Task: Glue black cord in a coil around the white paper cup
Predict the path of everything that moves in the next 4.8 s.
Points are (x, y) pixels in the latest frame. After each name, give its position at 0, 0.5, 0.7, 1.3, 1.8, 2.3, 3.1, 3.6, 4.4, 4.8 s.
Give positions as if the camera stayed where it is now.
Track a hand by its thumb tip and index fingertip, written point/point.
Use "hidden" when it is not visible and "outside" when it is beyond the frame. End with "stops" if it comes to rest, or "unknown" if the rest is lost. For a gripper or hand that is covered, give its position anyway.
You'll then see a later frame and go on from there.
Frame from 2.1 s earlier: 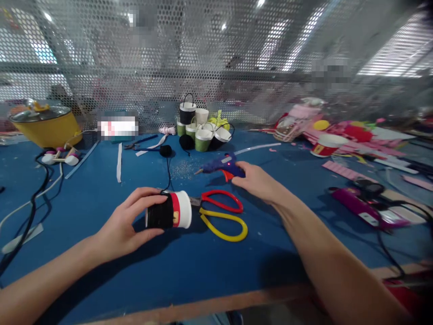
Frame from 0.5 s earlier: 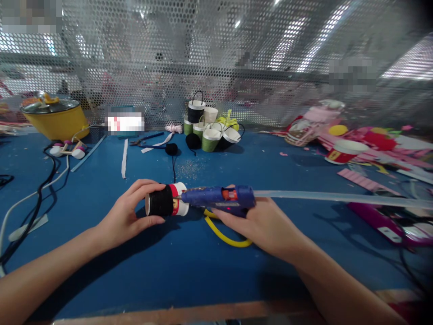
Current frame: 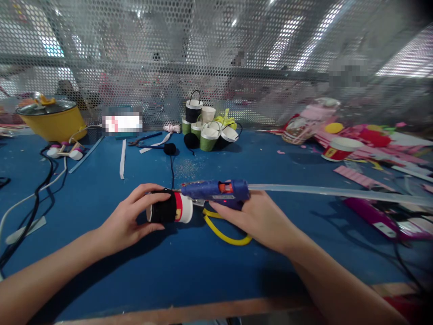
white paper cup with red band and black cord wrapping: (170, 208) (167, 201) (166, 201) (170, 207) (172, 207) (176, 214) (175, 218) (179, 229) (179, 223) (173, 218)
blue hot glue gun: (220, 191) (222, 199) (223, 199) (221, 193) (225, 167) (217, 170) (220, 171) (225, 173) stops
left hand: (162, 219)/(169, 197) (162, 215)/(164, 187) (163, 214)/(164, 187) (164, 221)/(169, 192) (162, 221)/(170, 200) (163, 226)/(174, 209) (168, 236)/(172, 200) (167, 249)/(176, 210) (163, 234)/(178, 220) (164, 223)/(167, 192)
right hand: (211, 199)/(209, 204) (212, 206)/(207, 208) (213, 208)/(207, 206) (214, 201)/(208, 202) (219, 177)/(224, 179) (216, 167)/(221, 174) (183, 167)/(188, 175) (176, 176)/(182, 185) (172, 189)/(181, 199) (172, 187)/(180, 195)

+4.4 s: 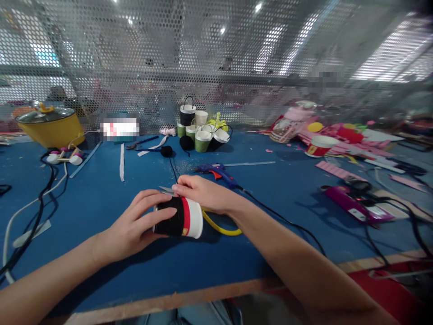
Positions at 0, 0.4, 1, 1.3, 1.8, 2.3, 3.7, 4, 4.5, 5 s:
white paper cup with red band and black cord wrapping: (179, 217) (174, 213) (176, 216) (177, 217) (169, 202) (170, 200) (162, 197) (163, 198) (164, 197) (166, 199)
blue hot glue gun: (217, 172) (217, 172) (217, 172) (217, 172) (218, 170) (218, 160) (212, 197) (212, 194) (212, 192) (212, 189)
left hand: (165, 227)/(178, 213) (165, 217)/(166, 191) (169, 230)/(171, 196) (171, 230)/(176, 200) (162, 211)/(165, 187) (162, 213)/(166, 189) (159, 206)/(161, 184) (159, 207)/(163, 185) (158, 208)/(164, 187) (157, 209)/(167, 193)
right hand: (171, 187)/(180, 196) (171, 186)/(179, 192) (164, 183)/(172, 188) (143, 152)/(146, 152) (221, 174)/(224, 177) (223, 173)/(223, 165) (209, 203)/(206, 208) (211, 200)/(206, 208) (211, 198)/(206, 206) (210, 194)/(202, 200)

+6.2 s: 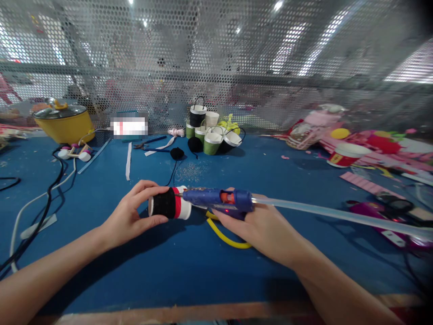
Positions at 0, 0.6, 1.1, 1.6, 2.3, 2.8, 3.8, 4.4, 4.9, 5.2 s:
white paper cup with red band and black cord wrapping: (170, 204) (168, 201) (172, 205) (174, 205) (177, 214) (180, 223) (181, 219) (178, 217) (182, 228) (179, 222)
blue hot glue gun: (223, 200) (221, 206) (226, 188) (219, 170) (221, 174) (224, 179) stops
left hand: (165, 214)/(171, 190) (164, 209)/(166, 186) (166, 217)/(171, 192) (165, 217)/(174, 198) (168, 226)/(174, 190) (170, 239)/(179, 204) (167, 228)/(175, 197) (168, 226)/(173, 200) (172, 241)/(185, 208) (171, 236)/(180, 206)
right hand: (218, 205)/(214, 213) (216, 212)/(216, 220) (215, 198)/(220, 208) (218, 172)/(228, 182) (178, 170)/(184, 177) (180, 173)/(187, 183) (177, 186)/(188, 195) (176, 187)/(185, 195) (165, 190)/(175, 196) (214, 159)/(214, 165)

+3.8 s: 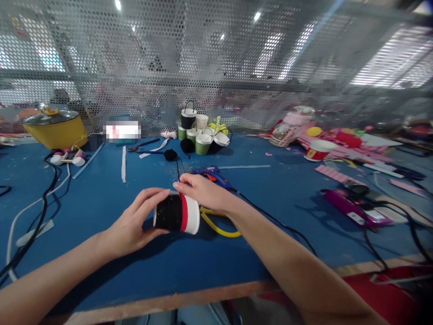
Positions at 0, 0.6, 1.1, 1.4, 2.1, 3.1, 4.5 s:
white paper cup with red band and black cord wrapping: (177, 213) (174, 213) (179, 221) (176, 217) (170, 204) (168, 202) (171, 206)
blue hot glue gun: (212, 175) (212, 175) (212, 175) (212, 175) (213, 164) (214, 186) (213, 186)
left hand: (165, 224)/(171, 193) (166, 221)/(170, 197) (170, 235)/(181, 204) (169, 230)/(176, 202) (157, 214)/(169, 195) (160, 211)/(167, 192) (160, 213)/(169, 199)
right hand: (172, 184)/(183, 192) (171, 185)/(180, 192) (161, 188)/(171, 193) (206, 158)/(206, 164) (213, 177)/(216, 178) (206, 197)/(207, 202) (208, 195)/(210, 203)

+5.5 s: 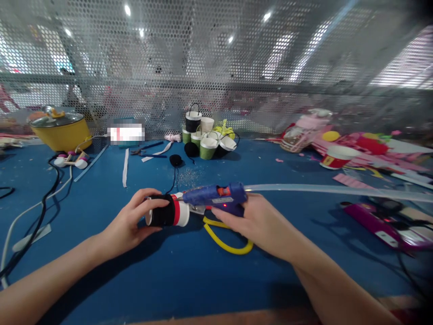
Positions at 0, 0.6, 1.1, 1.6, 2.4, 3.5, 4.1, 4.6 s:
white paper cup with red band and black cord wrapping: (168, 210) (169, 213) (171, 215) (172, 222) (177, 228) (172, 223) (177, 234) (175, 231)
blue hot glue gun: (219, 196) (218, 179) (223, 185) stops
left hand: (157, 219)/(167, 205) (156, 222)/(168, 208) (157, 222)/(171, 210) (165, 236)/(169, 205) (164, 241)/(176, 220) (167, 236)/(168, 208) (169, 247)/(177, 214) (169, 247)/(176, 212)
right hand: (211, 205)/(213, 210) (218, 179)/(229, 185) (162, 186)/(170, 193) (179, 168)/(185, 179) (169, 192)/(178, 202) (170, 193)/(179, 199) (178, 177)/(177, 183) (174, 135)/(172, 140)

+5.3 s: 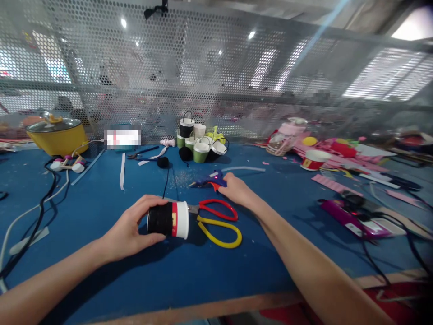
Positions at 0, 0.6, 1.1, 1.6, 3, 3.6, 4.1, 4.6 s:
white paper cup with red band and black cord wrapping: (168, 219) (163, 210) (161, 206) hidden (164, 211) (167, 213) (163, 211) (162, 209)
blue hot glue gun: (212, 180) (197, 180) (203, 192) (202, 201) (206, 198) (206, 196) (208, 200) (208, 204)
left hand: (162, 232)/(169, 203) (160, 223)/(162, 196) (159, 219)/(160, 194) unknown
right hand: (217, 188)/(215, 182) (205, 202)/(199, 199) (200, 208)/(204, 217) (211, 214)/(197, 215) (212, 211)/(201, 212) (209, 208)/(202, 210) (212, 210)/(201, 213) (212, 214)/(202, 221)

